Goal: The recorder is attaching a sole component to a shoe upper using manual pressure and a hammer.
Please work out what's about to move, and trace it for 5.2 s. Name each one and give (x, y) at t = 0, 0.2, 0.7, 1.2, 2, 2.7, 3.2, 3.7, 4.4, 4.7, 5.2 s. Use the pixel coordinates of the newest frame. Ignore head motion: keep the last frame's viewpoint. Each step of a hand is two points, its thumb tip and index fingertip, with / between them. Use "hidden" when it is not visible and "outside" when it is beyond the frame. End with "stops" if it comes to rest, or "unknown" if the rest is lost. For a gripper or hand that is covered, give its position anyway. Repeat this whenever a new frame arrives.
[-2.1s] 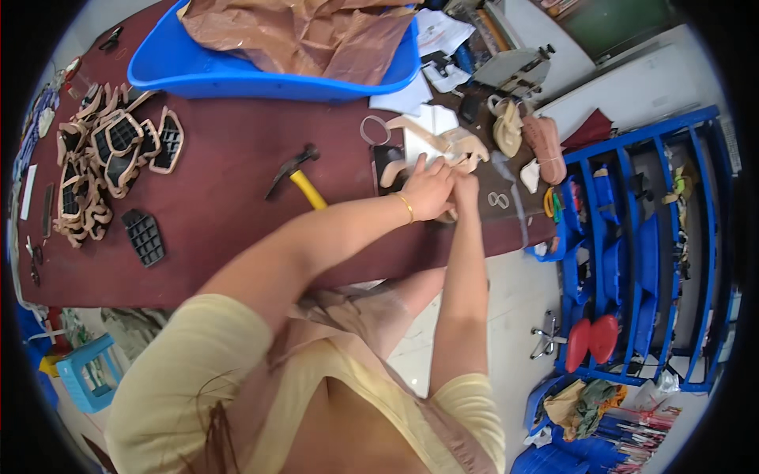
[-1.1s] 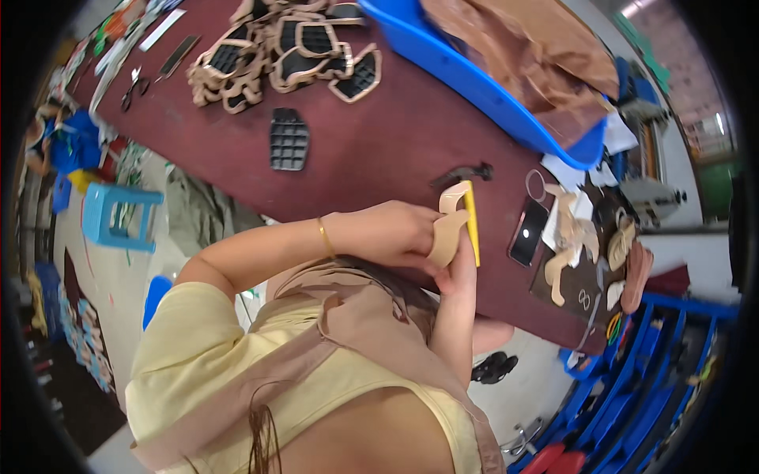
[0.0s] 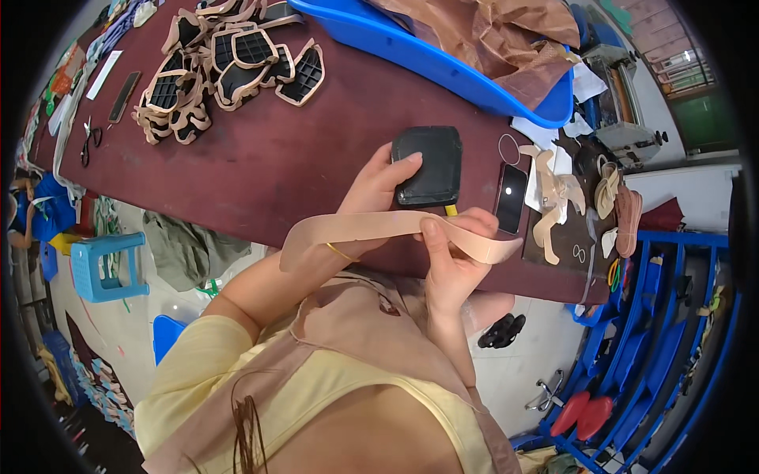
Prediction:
beige leather strip: (403, 223) (400, 219) (403, 219) (415, 241) (424, 282) (459, 238) (448, 222) (425, 211) (409, 225) (458, 222) (442, 240)
black gridded sole block: (427, 166) (428, 171) (431, 174) (432, 192) (438, 228) (489, 177) (482, 187) (462, 209) (452, 224) (441, 222) (423, 218)
left hand: (415, 154)/(423, 148) (416, 151)/(425, 151) (417, 165)/(433, 158) (417, 183)/(437, 169) (421, 227)/(441, 187) (444, 173)/(426, 91) (413, 164)/(420, 145) (451, 143)/(459, 128) (432, 172)/(449, 165) (434, 177)/(424, 209) (437, 145)/(438, 166)
right hand: (425, 222)/(439, 223) (422, 220)/(445, 217) (440, 216)/(459, 213) (455, 215)/(465, 205) (493, 212)/(496, 200) (490, 190)/(541, 157) (499, 181)/(502, 157) (471, 208)/(478, 166) (441, 247)/(474, 174) (457, 195)/(450, 164) (460, 169)/(436, 166)

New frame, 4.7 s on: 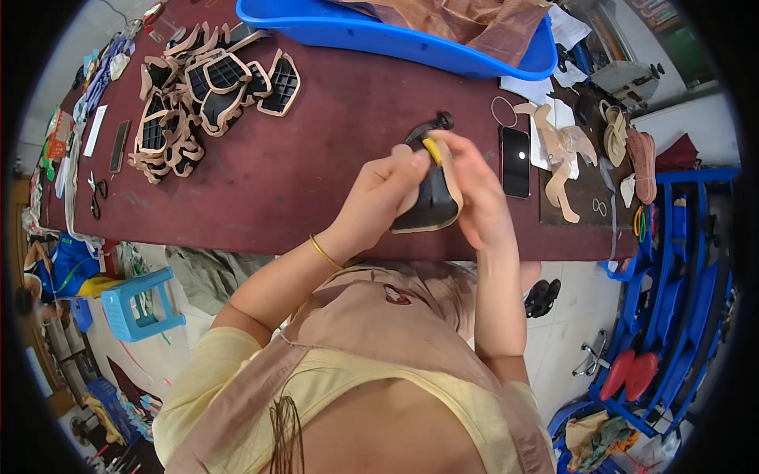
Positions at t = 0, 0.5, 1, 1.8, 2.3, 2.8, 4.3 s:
beige leather strip: (452, 196) (444, 218) (467, 153) (338, 159) (381, 121) (328, 160) (410, 138)
black gridded sole block: (428, 199) (417, 198) (445, 181) (373, 168) (389, 172) (356, 168) (413, 189)
left hand: (416, 155)/(413, 189) (415, 121)/(424, 142) (405, 125)/(444, 137) (321, 102)/(403, 121) (339, 95)/(416, 115) (331, 110)/(368, 130) (396, 150)/(403, 133)
right hand: (444, 168)/(432, 137) (446, 141)/(422, 143) (440, 178)/(443, 163) (423, 200)/(432, 183) (408, 213)/(408, 241) (375, 199)/(392, 191) (442, 168)/(427, 169)

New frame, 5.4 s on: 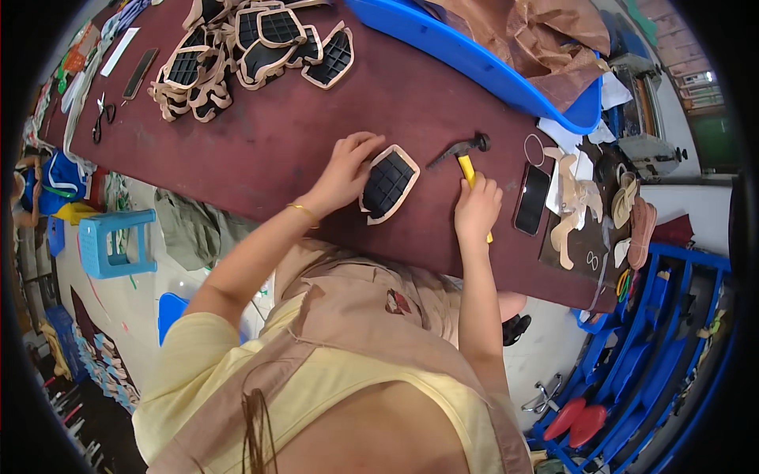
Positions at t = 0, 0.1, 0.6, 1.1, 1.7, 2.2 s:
beige leather strip: (404, 155) (403, 156) (390, 151) (400, 149) (333, 100) (271, 62)
black gridded sole block: (387, 184) (386, 184) (389, 181) (389, 179) (325, 126) (268, 82)
yellow-handled hammer: (470, 174) (474, 172) (437, 189) (424, 212) (459, 166) (459, 166)
left hand: (371, 166)/(380, 147) (362, 192)/(375, 176) (366, 201)/(368, 195) (368, 202)/(367, 196) (399, 198)/(389, 209) (308, 117)/(306, 98)
right hand: (467, 180)/(481, 171) (473, 182)/(484, 168) (441, 205)/(444, 188) (432, 224)/(434, 201) (409, 193)/(402, 204) (423, 213)/(428, 207)

